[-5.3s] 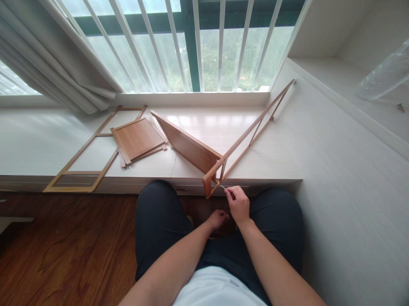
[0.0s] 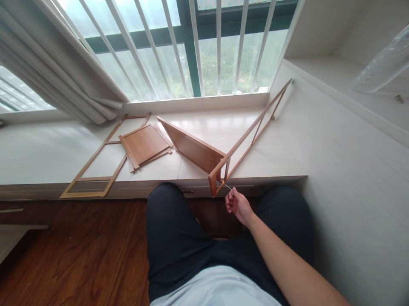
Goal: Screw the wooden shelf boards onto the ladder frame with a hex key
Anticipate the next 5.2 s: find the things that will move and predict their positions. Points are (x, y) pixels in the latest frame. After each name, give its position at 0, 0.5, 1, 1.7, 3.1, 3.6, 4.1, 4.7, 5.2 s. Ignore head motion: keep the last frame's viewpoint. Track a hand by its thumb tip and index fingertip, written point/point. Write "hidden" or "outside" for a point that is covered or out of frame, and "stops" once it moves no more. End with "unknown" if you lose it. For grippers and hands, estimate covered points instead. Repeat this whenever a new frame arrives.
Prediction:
wooden ladder frame: (253, 133) (253, 133) (253, 133) (248, 139) (244, 140) stops

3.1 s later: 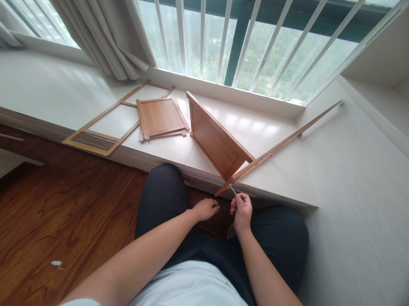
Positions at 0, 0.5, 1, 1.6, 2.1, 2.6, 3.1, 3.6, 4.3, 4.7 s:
right hand: (238, 195)/(239, 197) (238, 196)/(239, 197) (238, 196)/(238, 197) (237, 195)/(237, 198) (236, 195)/(234, 199) (240, 195)/(237, 196) (240, 196)/(237, 197) (239, 195)/(236, 195) (229, 197)/(224, 200) (233, 196)/(229, 198)

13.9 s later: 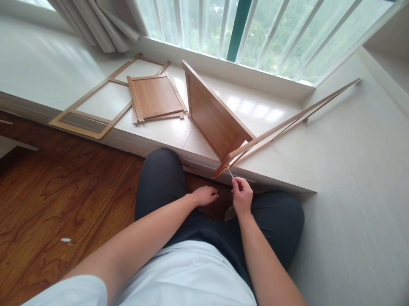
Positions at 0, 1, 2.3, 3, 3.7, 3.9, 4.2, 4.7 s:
metal hex key: (231, 174) (231, 173) (237, 176) stops
right hand: (234, 180)/(232, 180) (234, 179)/(232, 178) (241, 178)/(236, 186) (243, 178)/(238, 187) (243, 180)/(237, 184) (241, 181)/(237, 183) stops

